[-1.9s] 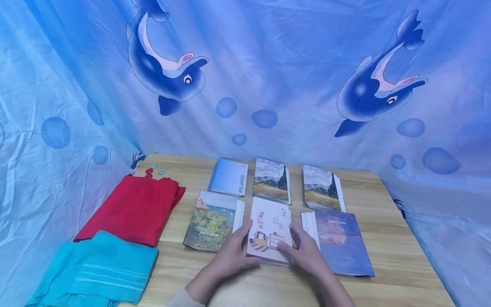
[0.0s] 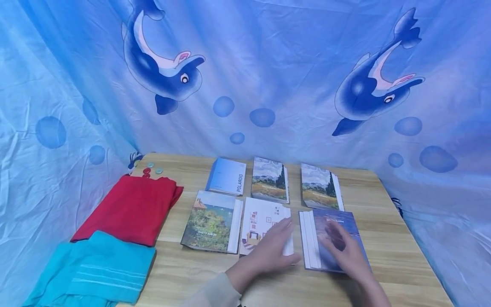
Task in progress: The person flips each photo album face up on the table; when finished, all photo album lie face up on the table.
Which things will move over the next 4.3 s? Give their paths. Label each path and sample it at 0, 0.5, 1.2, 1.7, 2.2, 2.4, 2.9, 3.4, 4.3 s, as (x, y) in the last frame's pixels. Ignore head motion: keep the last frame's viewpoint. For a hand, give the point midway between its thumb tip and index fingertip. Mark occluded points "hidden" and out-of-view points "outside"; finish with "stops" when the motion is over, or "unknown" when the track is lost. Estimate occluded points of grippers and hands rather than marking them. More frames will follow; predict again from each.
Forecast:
purple-blue photo album: (334, 240) (334, 240) (335, 242) (334, 241) (343, 238) (344, 237) (335, 231) (320, 228) (327, 239)
left hand: (295, 240) (315, 251) (326, 259) (324, 258) (334, 261) (336, 260) (330, 247) (317, 227) (309, 235)
right hand: (323, 230) (343, 237) (353, 244) (351, 239) (365, 239) (366, 238) (350, 227) (328, 225) (340, 237)

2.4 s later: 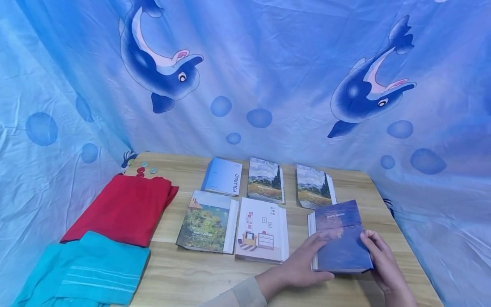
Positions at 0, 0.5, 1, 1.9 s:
purple-blue photo album: (340, 236) (331, 231) (317, 228) (323, 239)
left hand: (331, 260) (326, 246) (313, 227) (305, 235)
right hand: (360, 238) (345, 227) (324, 225) (335, 237)

